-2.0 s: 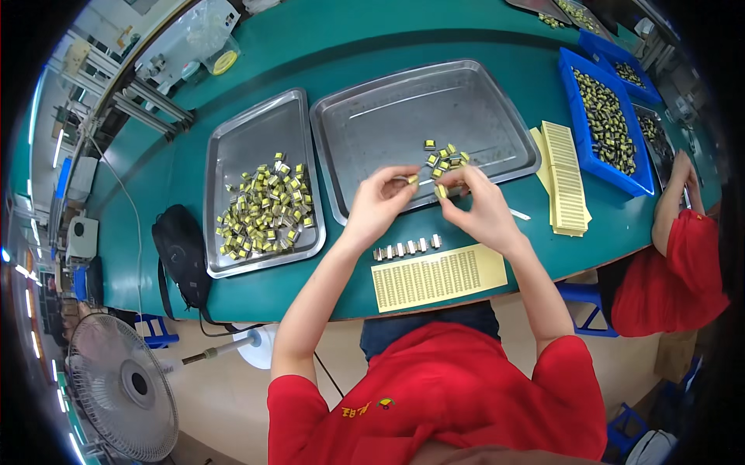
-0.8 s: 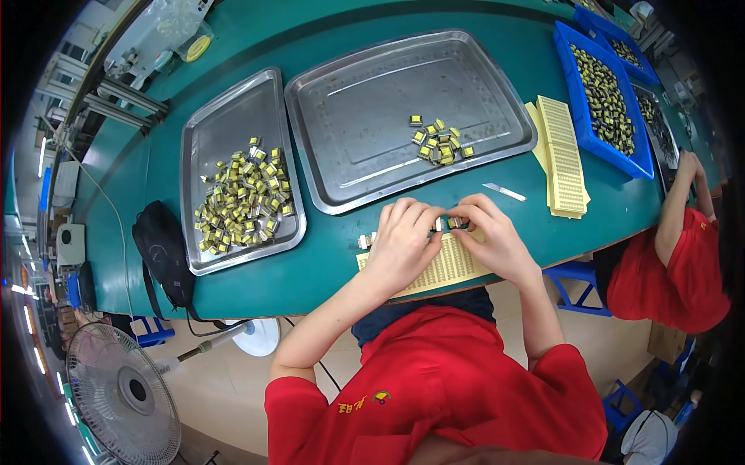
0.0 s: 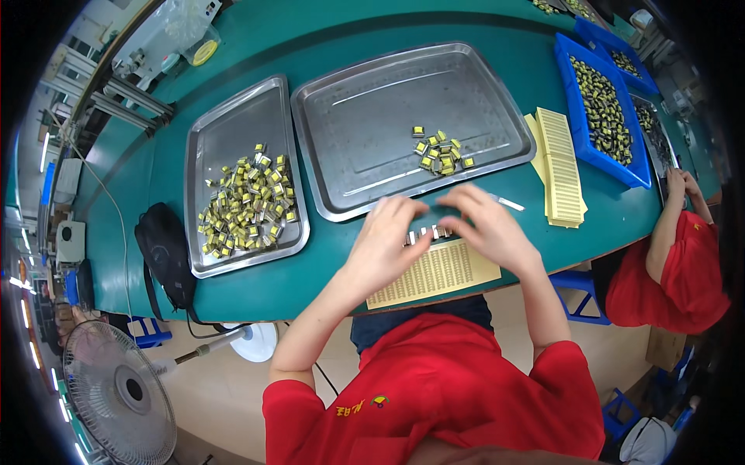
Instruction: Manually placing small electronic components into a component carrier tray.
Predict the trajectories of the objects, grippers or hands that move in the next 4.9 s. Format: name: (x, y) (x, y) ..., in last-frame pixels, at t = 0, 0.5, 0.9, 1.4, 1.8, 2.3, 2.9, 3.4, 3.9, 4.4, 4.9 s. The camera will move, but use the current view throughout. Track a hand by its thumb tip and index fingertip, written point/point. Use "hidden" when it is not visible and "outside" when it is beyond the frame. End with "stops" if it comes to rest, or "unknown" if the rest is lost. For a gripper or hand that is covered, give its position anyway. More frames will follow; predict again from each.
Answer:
small yellow transformer: hidden (424, 163) (431, 167) (465, 220) (456, 229) stops
small yellow transformer: hidden (446, 163) (453, 187) (484, 214) (470, 227) stops
small yellow transformer: hidden hidden hidden (448, 168) (448, 168) (448, 168) (457, 171) (481, 214) (478, 226) stops
small yellow transformer: (468, 163) (468, 163) (468, 163) (468, 163) (468, 163) (468, 163) (483, 166) (501, 210) (490, 225) stops
small yellow transformer: hidden hidden hidden hidden hidden hidden hidden hidden hidden (430, 154) (439, 168)
left hand: (422, 232)/(422, 211) (420, 165)/(421, 155) (429, 172)/(431, 158) (460, 231)/(462, 208) (452, 241)/(459, 218) (430, 195)/(440, 180) (452, 178)/(457, 160) (479, 226)/(485, 206) (471, 238)/(482, 211) (438, 167)/(435, 152) (437, 176)/(434, 161)
right hand: (447, 225)/(444, 206) (437, 166)/(441, 156) (458, 187)/(447, 173) (486, 219)/(477, 199) (474, 236)/(474, 218) (475, 193)/(478, 178) (479, 175)/(482, 158) (500, 219)/(502, 198) (492, 234)/(492, 217) (470, 170)/(476, 154) (469, 175)/(472, 166)

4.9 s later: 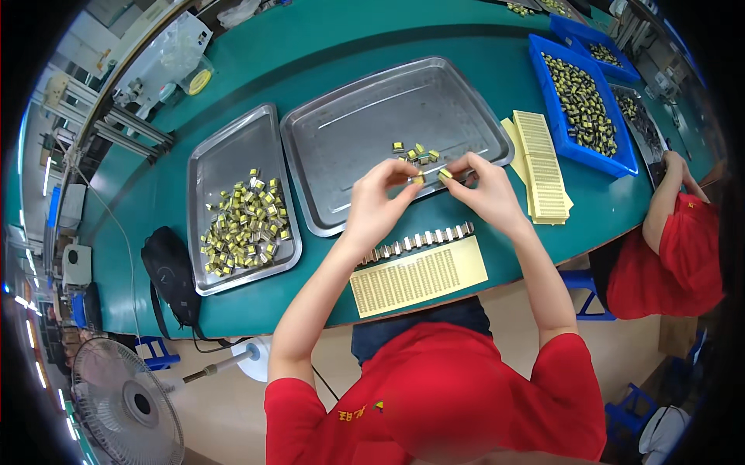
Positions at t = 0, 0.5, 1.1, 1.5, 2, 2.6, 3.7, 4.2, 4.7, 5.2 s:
small metal blade: (476, 202) (476, 202) (476, 202) (476, 202) (476, 202) (476, 202) (479, 204) (475, 270) (470, 303) (468, 295)
small yellow transformer: (418, 179) (331, 253) (337, 264) (345, 263) stops
small yellow transformer: (445, 174) (462, 208) (474, 222) stops
small yellow transformer: hidden (433, 154) (433, 154) (433, 154) (437, 154) (487, 200) (487, 217) stops
left hand: (417, 187)/(413, 173) (329, 262)/(328, 243) (342, 273)/(340, 250) (347, 274)/(349, 248) (354, 275)/(352, 249) (344, 288)/(341, 271) (401, 308)/(406, 292) (449, 316)/(454, 292) (445, 314)/(453, 295) (441, 313)/(454, 294)
right hand: (449, 183)/(452, 174) (466, 216)/(463, 202) (481, 223)/(472, 209) (482, 223)/(481, 213) (442, 158)/(441, 141) (493, 207)/(482, 191) (496, 203)/(497, 198) (488, 288)/(490, 279) (479, 320)/(479, 306) (474, 313)/(476, 301)

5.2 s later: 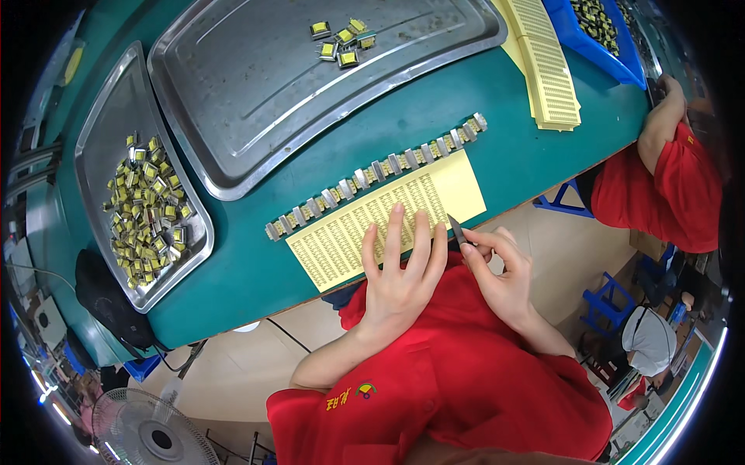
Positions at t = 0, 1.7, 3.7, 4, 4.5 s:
small metal blade: (458, 230) (451, 219) (446, 227) (445, 229) (443, 220)
right hand: (465, 248)/(466, 233) (458, 235)/(460, 224) stops

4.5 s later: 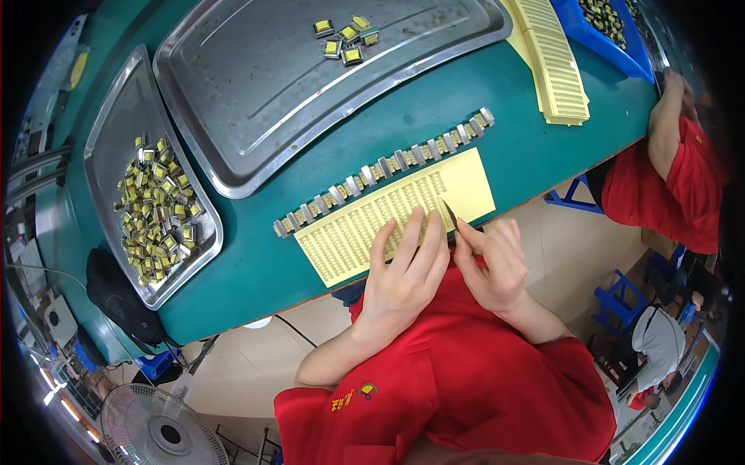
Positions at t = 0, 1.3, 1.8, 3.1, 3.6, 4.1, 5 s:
small metal blade: (451, 216) (314, 205) (320, 211) (316, 213) (318, 203) (328, 208) (326, 210)
left hand: (433, 256)/(437, 231) (311, 240)/(283, 231) (311, 240)/(285, 233) (319, 242)/(300, 229) (316, 241)/(299, 229) unknown
right hand: (463, 234)/(462, 221) (328, 193)/(324, 188) (335, 200)/(329, 193) (334, 203)/(327, 197) (333, 190)/(333, 187) (341, 195)/(341, 192) (338, 197)/(340, 192)

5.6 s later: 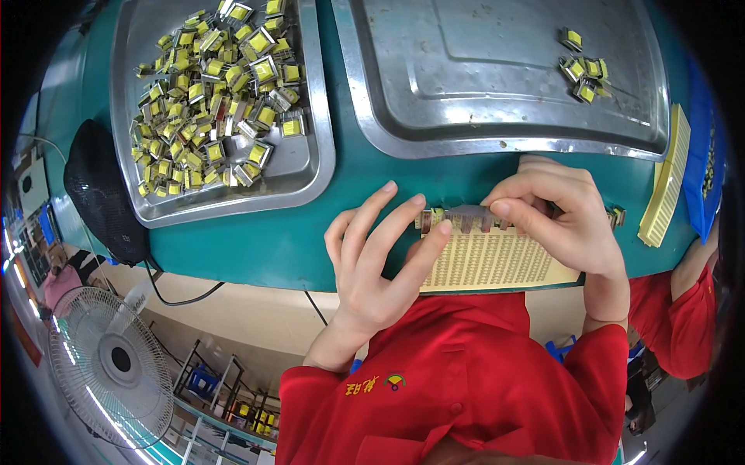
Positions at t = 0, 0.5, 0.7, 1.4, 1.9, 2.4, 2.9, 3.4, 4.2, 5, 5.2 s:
small metal blade: (469, 212) (482, 203) (480, 207) (481, 212) (478, 211) (486, 203) (496, 205) (492, 206) (492, 206) (501, 205) (502, 205)
left hand: (422, 238)/(443, 224) (431, 251)/(431, 229) (446, 261)/(447, 229) (452, 266)/(452, 230) (457, 265)/(458, 226) (453, 260)/(458, 222) (476, 304)/(468, 223) (474, 303)/(469, 222) (479, 304)/(475, 222) (498, 307)/(482, 224) (497, 306)/(480, 224)
right hand: (498, 207)/(496, 199) (511, 202)/(510, 195) (510, 205)/(508, 198) (508, 209)/(507, 205) (506, 207)/(505, 204) (516, 200)/(513, 195) (523, 202)/(520, 196) (519, 204)/(515, 197) (519, 201)/(515, 194) (533, 202)/(530, 198) (532, 202)/(530, 198)

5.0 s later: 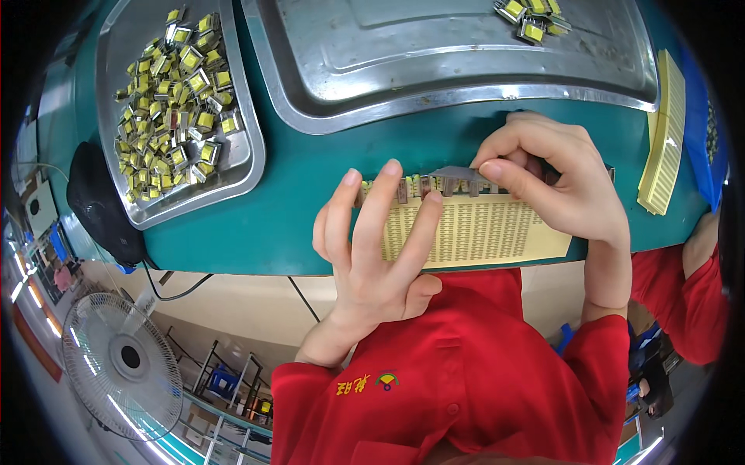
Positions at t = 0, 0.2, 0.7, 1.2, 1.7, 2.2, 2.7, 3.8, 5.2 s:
small metal blade: (455, 172) (457, 172) (455, 172) (455, 171) (455, 170) (475, 170) (473, 171) (497, 156) (486, 168)
left hand: (449, 285)/(434, 195) (447, 284)/(433, 195) (449, 286)/(433, 193) (455, 281)/(442, 193) (454, 277)/(440, 193) (464, 289)/(450, 200) (468, 286)/(457, 202) (479, 274)/(457, 194) (494, 275)/(482, 192)
right hand: (492, 166)/(489, 161) (491, 165)/(489, 161) (488, 166)/(488, 162) (489, 167)/(488, 163) (489, 163)/(487, 162) (504, 161)/(508, 159) (500, 165)/(503, 162) (526, 157)/(527, 151) (516, 164)/(520, 160)

